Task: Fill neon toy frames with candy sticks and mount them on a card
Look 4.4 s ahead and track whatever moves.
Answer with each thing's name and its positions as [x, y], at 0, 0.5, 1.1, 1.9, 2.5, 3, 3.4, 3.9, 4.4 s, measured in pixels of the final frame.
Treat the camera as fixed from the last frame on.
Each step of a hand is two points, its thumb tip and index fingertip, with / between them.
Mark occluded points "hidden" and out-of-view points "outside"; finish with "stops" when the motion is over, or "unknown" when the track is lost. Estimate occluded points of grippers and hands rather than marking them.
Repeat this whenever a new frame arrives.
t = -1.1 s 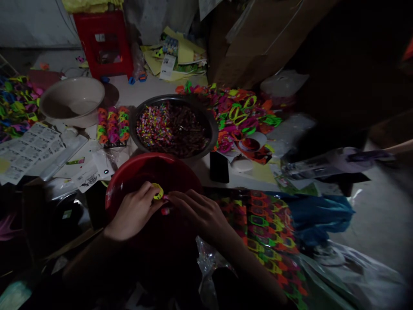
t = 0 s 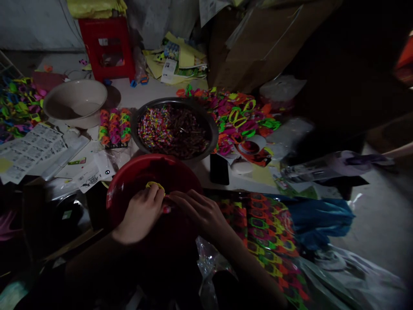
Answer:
yellow toy frame: [155, 187] [199, 153] [274, 94] hidden hidden hidden hidden hidden hidden
green toy frame: hidden hidden hidden [167, 188] [163, 189] [163, 196] [165, 194] [162, 199] hidden
bunch of candy sticks: [166, 206] [170, 201] [312, 156] [185, 187] [177, 191] [175, 194] [176, 195] hidden hidden
left hand: [158, 202]/[160, 195] [166, 198]/[162, 199] [160, 198]/[159, 192] [174, 190]/[171, 186] [168, 194]/[164, 188] [170, 193]/[167, 191] [171, 194]/[168, 192] [164, 196]/[163, 198] [174, 214]/[175, 201]
right hand: [179, 209]/[168, 198] [180, 200]/[170, 195] [283, 143]/[288, 145] [185, 192]/[180, 184] [187, 198]/[173, 190] [185, 201]/[174, 189] [188, 199]/[174, 189] [183, 208]/[166, 200] [203, 220]/[199, 227]

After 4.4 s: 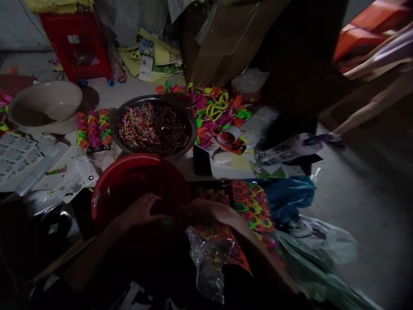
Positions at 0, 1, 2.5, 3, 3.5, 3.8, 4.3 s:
pink toy frame: hidden hidden hidden hidden [158, 183] [149, 188] [150, 192]
bunch of candy sticks: hidden hidden hidden [208, 160] [177, 183] [167, 186] [166, 190]
left hand: [162, 213]/[162, 200] [159, 191]/[156, 189] [153, 185]/[154, 179] [165, 199]/[166, 197] [158, 190]/[156, 187] [158, 191]/[158, 186] [155, 193]/[158, 186]
right hand: [189, 215]/[186, 222] [174, 194]/[160, 191] [184, 187]/[179, 189] [197, 163]/[200, 161] [172, 188]/[166, 182] [165, 192]/[159, 183] [165, 194]/[158, 190]

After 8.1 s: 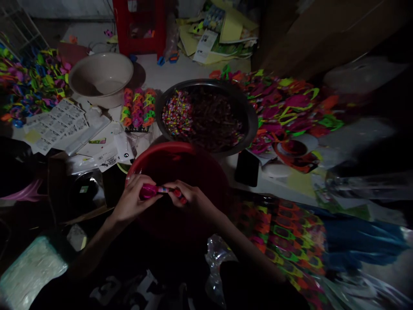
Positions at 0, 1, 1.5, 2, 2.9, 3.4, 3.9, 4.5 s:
pink toy frame: [149, 190] [162, 189] [332, 72] hidden hidden hidden hidden hidden
green toy frame: hidden hidden hidden [172, 186] [174, 180] [169, 177] [173, 179] [178, 190]
bunch of candy sticks: [176, 194] [175, 201] [362, 136] [290, 156] [192, 183] [191, 176] [187, 184] hidden
left hand: [161, 195]/[155, 186] [166, 188]/[169, 179] [171, 195]/[170, 190] [177, 191]/[174, 189] [183, 192]/[182, 175] [179, 185]/[178, 176] [176, 184]/[176, 178] [179, 189]/[183, 184]
right hand: [169, 193]/[161, 188] [174, 199]/[163, 189] [336, 129]/[326, 122] [222, 176]/[212, 171] [185, 187]/[186, 189] [191, 182]/[183, 175] [184, 188]/[179, 182] [191, 193]/[192, 197]

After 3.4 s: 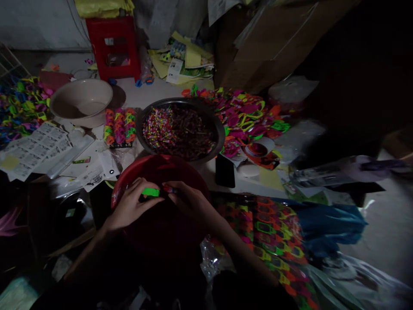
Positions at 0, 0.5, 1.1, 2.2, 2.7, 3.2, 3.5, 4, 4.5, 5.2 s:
green toy frame: [150, 192] [154, 194] [161, 204] hidden hidden hidden hidden hidden hidden hidden
orange toy frame: hidden hidden hidden [148, 191] [139, 186] [141, 178] [134, 180] [140, 181] [134, 181] [137, 184]
bunch of candy sticks: [170, 189] [166, 197] hidden hidden hidden hidden hidden hidden hidden hidden
bunch of candy sticks: hidden hidden hidden hidden [164, 173] [159, 191] stops
left hand: [160, 199]/[158, 190] [157, 198]/[157, 193] [162, 203]/[166, 197] [154, 195]/[153, 190] [142, 175]/[146, 180] [138, 166]/[140, 167] [137, 170]/[135, 174] [134, 170]/[140, 170] [135, 172]/[135, 177] [138, 176]/[138, 179]
right hand: [169, 196]/[163, 189] [164, 202]/[160, 197] [174, 205]/[176, 209] unknown

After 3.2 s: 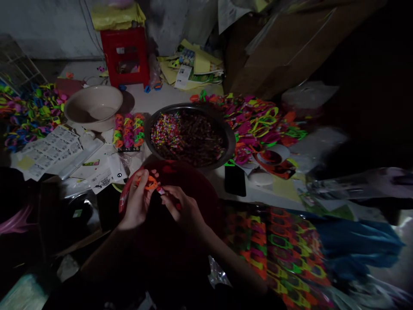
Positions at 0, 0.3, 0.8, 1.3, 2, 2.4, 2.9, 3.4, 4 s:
left hand: [147, 171]/[149, 172] [147, 175]/[145, 179] [143, 175]/[149, 175] [145, 177]/[145, 181] [148, 181]/[147, 183] [173, 194]/[173, 192] [197, 214]/[195, 209] [187, 197]/[188, 192] [185, 197]/[181, 194]
right hand: [162, 197]/[159, 190] [161, 201]/[157, 193] [160, 200]/[157, 193] [159, 200]/[154, 192] [159, 198]/[157, 196] [217, 166]/[210, 173] [241, 158]/[244, 151] [200, 195]/[193, 185] [194, 202]/[187, 195]

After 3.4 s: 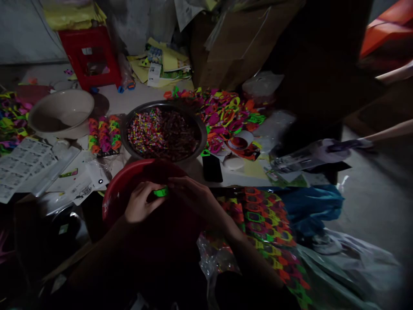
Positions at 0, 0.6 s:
right hand: [174, 191]/[167, 183] [168, 199]/[160, 194]

